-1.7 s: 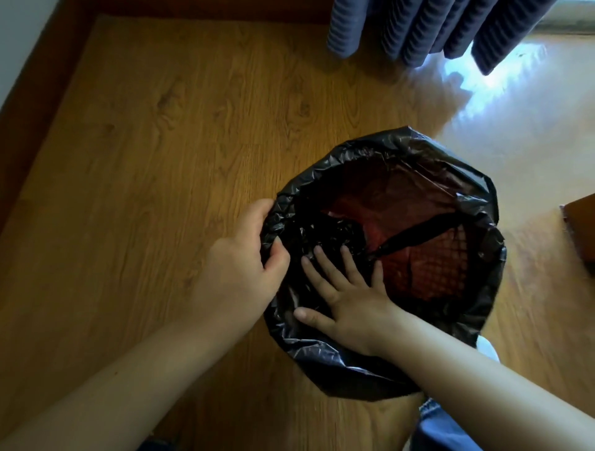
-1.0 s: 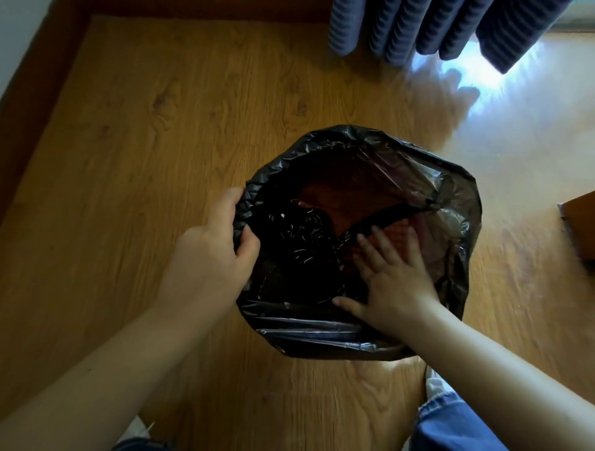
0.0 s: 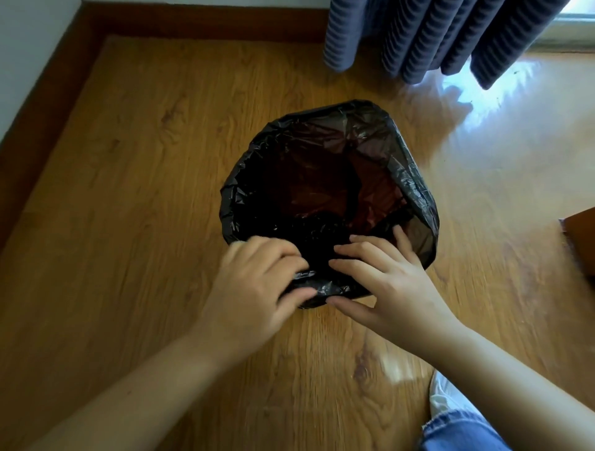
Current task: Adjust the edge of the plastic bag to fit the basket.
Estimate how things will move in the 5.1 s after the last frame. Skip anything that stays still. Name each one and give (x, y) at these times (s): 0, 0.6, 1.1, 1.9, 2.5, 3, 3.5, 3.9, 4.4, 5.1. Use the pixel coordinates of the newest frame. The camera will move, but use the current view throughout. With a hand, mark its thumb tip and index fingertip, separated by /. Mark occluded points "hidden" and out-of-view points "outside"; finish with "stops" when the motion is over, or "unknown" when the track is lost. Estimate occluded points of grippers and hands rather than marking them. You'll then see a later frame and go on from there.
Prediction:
black plastic bag: (329, 203) (311, 201) (299, 202) (308, 207) (308, 209) (304, 208) (303, 204) (299, 201) (299, 200) (306, 210)
red plastic waste basket: (327, 203) (313, 201) (302, 204) (309, 210) (311, 212) (308, 210) (308, 208) (304, 205) (303, 204) (307, 212)
left hand: (314, 286)/(302, 262) (249, 275)/(266, 270) (325, 280)/(318, 272) (256, 288)/(275, 281) (303, 296)/(312, 283) (266, 285)/(281, 278) (303, 291)/(314, 273) (297, 282)/(299, 270) (302, 283)/(307, 274) (296, 305)/(293, 273)
right hand: (330, 295)/(333, 263) (358, 275)/(359, 259) (336, 287)/(349, 277) (355, 267)/(355, 261) (334, 291)/(339, 270) (355, 272)/(352, 263) (338, 274)/(338, 252) (363, 260)/(365, 258) (344, 269)/(351, 258) (350, 275)/(350, 267)

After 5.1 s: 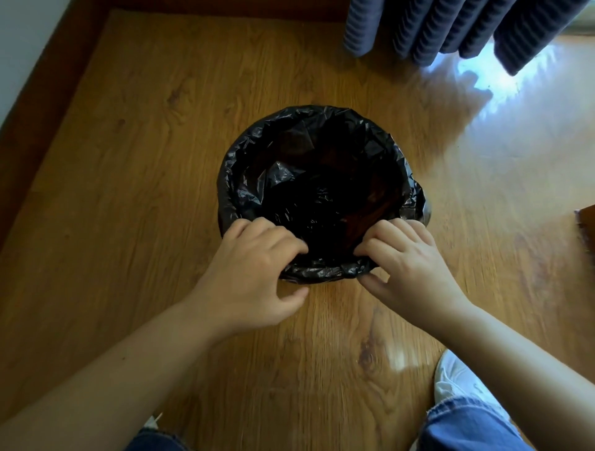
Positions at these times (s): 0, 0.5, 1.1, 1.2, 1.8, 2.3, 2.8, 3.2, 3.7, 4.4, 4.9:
black plastic bag: (319, 192) (312, 191) (310, 188) (309, 186) (322, 190) (323, 190) (332, 185) (330, 187) (336, 189) (346, 190) (346, 190)
red plastic waste basket: (320, 194) (315, 193) (313, 191) (312, 191) (323, 193) (324, 193) (332, 190) (330, 191) (336, 194) (345, 194) (346, 195)
left hand: (307, 287)/(304, 256) (285, 276)/(302, 267) (312, 282)/(312, 256) (310, 273)/(314, 260) (278, 266)/(291, 253) (339, 276)/(331, 265) (294, 266)/(304, 255) (313, 275)/(323, 262) (328, 276)/(329, 260) (312, 263)/(312, 245) (331, 265)/(330, 263)
right hand: (362, 260)/(362, 252) (355, 266)/(360, 248) (342, 257)/(349, 251) (341, 256)/(347, 251) (343, 279)/(356, 241) (347, 260)/(351, 256) (369, 252)/(372, 247) (344, 268)/(352, 252) (354, 264)/(354, 256) (379, 254)/(375, 250) (343, 275)/(348, 258)

